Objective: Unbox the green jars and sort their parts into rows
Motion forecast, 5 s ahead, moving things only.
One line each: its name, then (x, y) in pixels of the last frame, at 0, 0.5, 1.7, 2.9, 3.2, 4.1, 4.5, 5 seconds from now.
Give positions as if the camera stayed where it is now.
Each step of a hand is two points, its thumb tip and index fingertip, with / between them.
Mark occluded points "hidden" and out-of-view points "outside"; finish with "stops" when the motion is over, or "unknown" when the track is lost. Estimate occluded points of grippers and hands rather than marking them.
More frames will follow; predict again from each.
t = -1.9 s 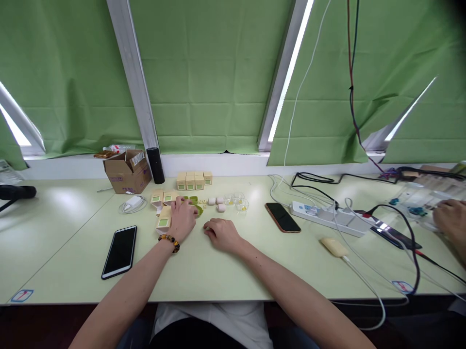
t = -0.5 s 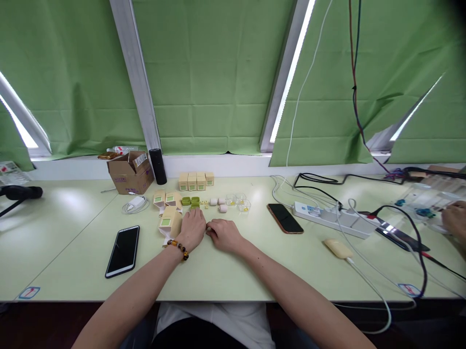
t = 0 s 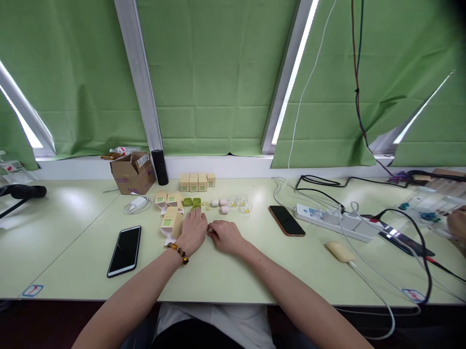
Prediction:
small beige carton with green label: (211, 180) (211, 180) (211, 180) (211, 180) (211, 180) (216, 178) (218, 177) (210, 210)
left hand: (198, 223)/(201, 219) (188, 227)/(191, 223) (187, 225)/(192, 221) (198, 199)/(201, 200) (202, 188)/(205, 182) (212, 186)/(214, 178) (215, 181)/(217, 172) (205, 197)/(200, 197)
right hand: (212, 233)/(209, 232) (211, 233)/(208, 232) (212, 233)/(208, 232) (211, 233)/(207, 231) (211, 233)/(207, 231) (210, 234)/(207, 232) (211, 234)/(206, 232) (217, 221)/(222, 206)

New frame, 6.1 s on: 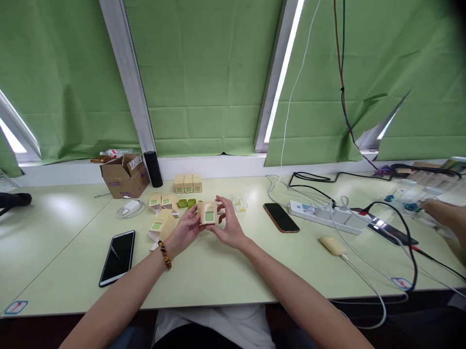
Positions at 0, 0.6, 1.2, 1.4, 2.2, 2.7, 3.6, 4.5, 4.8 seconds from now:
small beige carton with green label: (209, 213) (211, 209) (212, 224) (209, 226) (207, 223) (209, 215) (210, 221) stops
left hand: (203, 214)/(206, 204) (208, 217)/(204, 208) (201, 221)/(203, 218) (201, 224)/(202, 222) (207, 229)/(200, 210) (208, 226)/(204, 211) (206, 229)/(211, 216) (210, 230)/(209, 214) (211, 230)/(208, 208)
right hand: (207, 225)/(216, 198) (219, 208)/(220, 201) (214, 216)/(209, 217) (215, 221)/(208, 219) (217, 218)/(213, 210) (214, 218)/(212, 207) (217, 224)/(215, 199) (228, 206)/(229, 197) (225, 216)/(212, 213)

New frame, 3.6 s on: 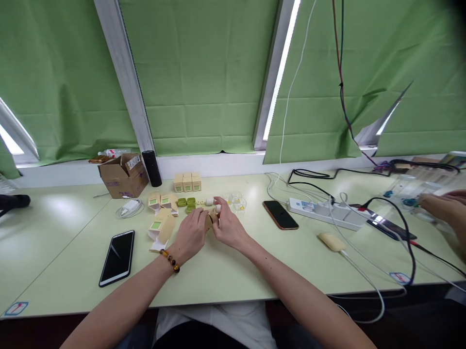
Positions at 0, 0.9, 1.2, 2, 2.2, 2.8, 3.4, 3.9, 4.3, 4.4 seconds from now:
small beige carton with green label: (210, 219) (213, 221) (212, 220) (209, 216) (208, 215) (204, 214) (193, 204) (196, 203) (199, 202) (199, 202)
green jar lid with white inner cup: hidden hidden hidden (211, 220) (212, 220) (215, 215) (218, 211) (213, 220) (214, 223) (215, 223)
clear square outer jar: hidden hidden hidden hidden hidden hidden (214, 214) (212, 227) (214, 229) (215, 230)
left hand: (205, 227)/(211, 214) (210, 229)/(209, 212) (211, 228)/(208, 206) (208, 227)/(208, 204) (205, 225)/(212, 205) (201, 224)/(214, 206) (193, 213)/(193, 192) (197, 206)/(187, 192) (191, 203)/(193, 197) (190, 203)/(193, 198)
right hand: (217, 222)/(214, 198) (227, 204)/(228, 195) (225, 214)/(212, 212) (219, 217)/(212, 216) (216, 214)/(213, 216) (215, 214)/(213, 216) (220, 203)/(224, 207) (218, 216)/(216, 217) (217, 214)/(214, 212) (217, 211)/(214, 209)

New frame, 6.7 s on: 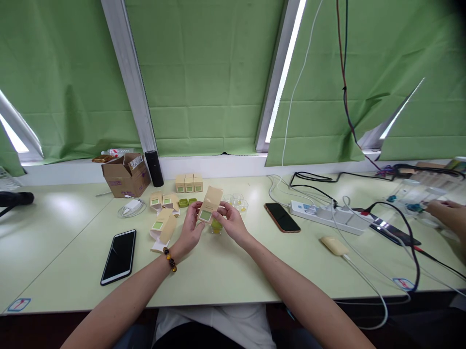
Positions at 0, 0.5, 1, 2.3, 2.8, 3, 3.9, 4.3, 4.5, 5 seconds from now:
small beige carton with green label: (209, 207) (211, 206) (211, 205) (217, 212) (200, 200) (204, 198) (215, 199) (199, 195) (183, 187) (127, 217)
left hand: (207, 220)/(203, 205) (208, 218)/(205, 204) (212, 221)/(206, 204) (208, 214)/(204, 222) (196, 207)/(195, 211) (201, 214)/(198, 204) (211, 225)/(211, 205) (210, 219)/(204, 204) (184, 197)/(186, 198) (130, 214)/(127, 209)
right hand: (213, 211)/(213, 203) (215, 208)/(213, 203) (218, 205)/(215, 204) (220, 205)/(217, 208) (218, 214)/(218, 204) (205, 226)/(209, 200) (233, 199)/(215, 201) (223, 214)/(205, 202) (222, 218)/(206, 203) (213, 215)/(202, 210)

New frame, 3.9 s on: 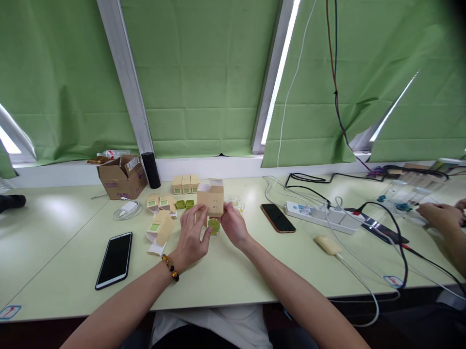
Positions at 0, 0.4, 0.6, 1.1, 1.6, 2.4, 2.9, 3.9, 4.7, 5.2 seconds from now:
small beige carton with green label: (211, 201) (196, 198) (185, 190) (129, 219) (147, 226) (143, 225) stops
green jar lid with white inner cup: (213, 224) (213, 224) (213, 224) (213, 224) hidden hidden hidden (215, 224) (207, 209) (222, 206)
clear square outer jar: (214, 232) (214, 232) (214, 232) (214, 232) hidden hidden hidden (214, 231) (207, 216) (223, 211)
left hand: (209, 227)/(209, 207) (207, 220)/(201, 205) (181, 198)/(183, 200) (127, 216)/(123, 211) (146, 224)/(142, 218) (167, 210)/(163, 196) (174, 213)/(170, 202) (210, 233)/(213, 219) (209, 217)/(201, 211) (205, 220)/(204, 213)
right hand: (230, 200)/(212, 202) (220, 216)/(202, 204) (219, 219)/(203, 205) (210, 216)/(199, 212) (206, 222)/(195, 219) (205, 225)/(195, 221) (205, 224)/(195, 221) (216, 238)/(212, 221) (211, 215)/(209, 205) (226, 202)/(215, 203)

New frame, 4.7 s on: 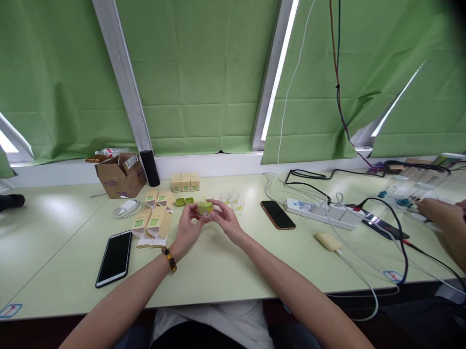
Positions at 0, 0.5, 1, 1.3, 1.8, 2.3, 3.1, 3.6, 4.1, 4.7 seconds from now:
green jar lid with white inner cup: (205, 207) (220, 203) (221, 202) (214, 203) (206, 210) (207, 214) (212, 210) (220, 208) (215, 220) (214, 222)
clear square outer jar: (205, 213) (221, 209) (223, 208) (213, 207) (206, 217) (207, 222) (206, 220) (200, 211) (201, 209) (189, 202)
left hand: (208, 214)/(200, 209) (204, 217)/(203, 211) (203, 218)/(205, 214) (206, 220)/(205, 208) (209, 220)/(204, 205) (212, 225)/(206, 207) (209, 226)/(206, 208) (201, 216)/(198, 204) (205, 215)/(197, 201) (180, 198)/(195, 208)
right hand: (210, 212)/(208, 202) (225, 199)/(214, 200) (225, 199)/(215, 200) (218, 205)/(218, 197) (204, 217)/(208, 204) (211, 210)/(210, 209) (214, 205)/(215, 207) (222, 202)/(226, 204) (213, 213)/(218, 214) (212, 214)/(217, 215)

